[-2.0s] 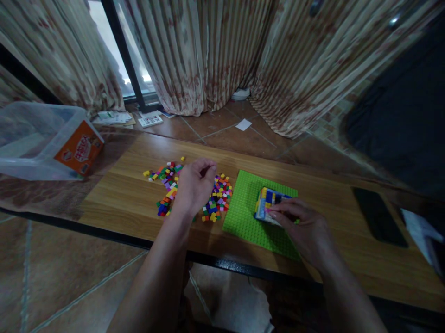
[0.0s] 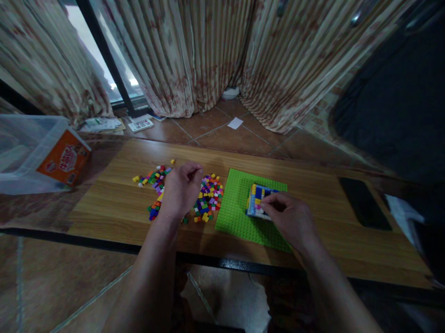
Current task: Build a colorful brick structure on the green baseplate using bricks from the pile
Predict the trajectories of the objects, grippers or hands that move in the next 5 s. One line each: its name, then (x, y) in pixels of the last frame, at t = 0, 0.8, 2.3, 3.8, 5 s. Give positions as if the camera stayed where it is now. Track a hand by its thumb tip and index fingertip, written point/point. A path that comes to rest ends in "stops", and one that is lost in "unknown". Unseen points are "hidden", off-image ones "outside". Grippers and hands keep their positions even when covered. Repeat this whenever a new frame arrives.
small light purple brick: hidden hidden hidden (192, 208) (256, 208)
left hand: (201, 173)/(206, 173) (180, 160)/(180, 158) (164, 161)/(167, 158) (155, 160)/(158, 158) (178, 161)/(178, 158)
right hand: (262, 202)/(262, 205) (206, 242)/(205, 253) (252, 215)/(253, 189) (195, 211)/(190, 211) (259, 214)/(255, 215)

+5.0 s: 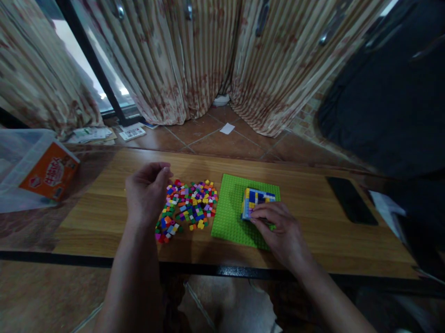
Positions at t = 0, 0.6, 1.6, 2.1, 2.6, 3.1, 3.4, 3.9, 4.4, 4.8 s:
green baseplate with colorful brick structure: (247, 210) (247, 210) (247, 210) (247, 210) (247, 210) (247, 210) (247, 210) (247, 210) (256, 208) (264, 206)
left hand: (171, 170)/(171, 167) (170, 170)/(171, 167) (236, 210)/(245, 205) (244, 215)/(251, 212) (245, 214)/(251, 212) (246, 212)/(252, 211) (247, 208)/(251, 210) (245, 209)/(249, 215) (252, 211)/(256, 209) (254, 203)/(260, 197)
right hand: (254, 218)/(250, 220) (255, 219)/(251, 222) (251, 217)/(249, 220) (253, 216)/(250, 219) (254, 215)/(251, 213) (256, 214)/(251, 207) (256, 212)/(248, 213) (253, 211)/(246, 214) (279, 188)/(269, 192) (293, 192)/(287, 206)

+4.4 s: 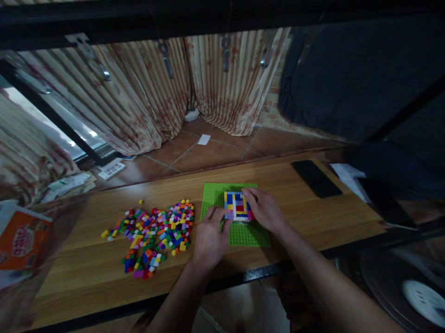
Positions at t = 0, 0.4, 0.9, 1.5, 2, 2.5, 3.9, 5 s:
left hand: (227, 219)/(230, 216) (229, 210)/(232, 203) (218, 211)/(225, 205) (219, 218)/(224, 213) (145, 208)/(148, 205) (103, 216)/(106, 212) (98, 219)/(99, 216) (154, 208)/(154, 204)
right hand: (245, 190)/(240, 195) (259, 190)/(261, 204) (246, 200)/(245, 198) (240, 198)/(240, 195) (238, 194)/(238, 189) (135, 319)/(114, 316) (163, 252)/(157, 251) (208, 207)/(205, 198)

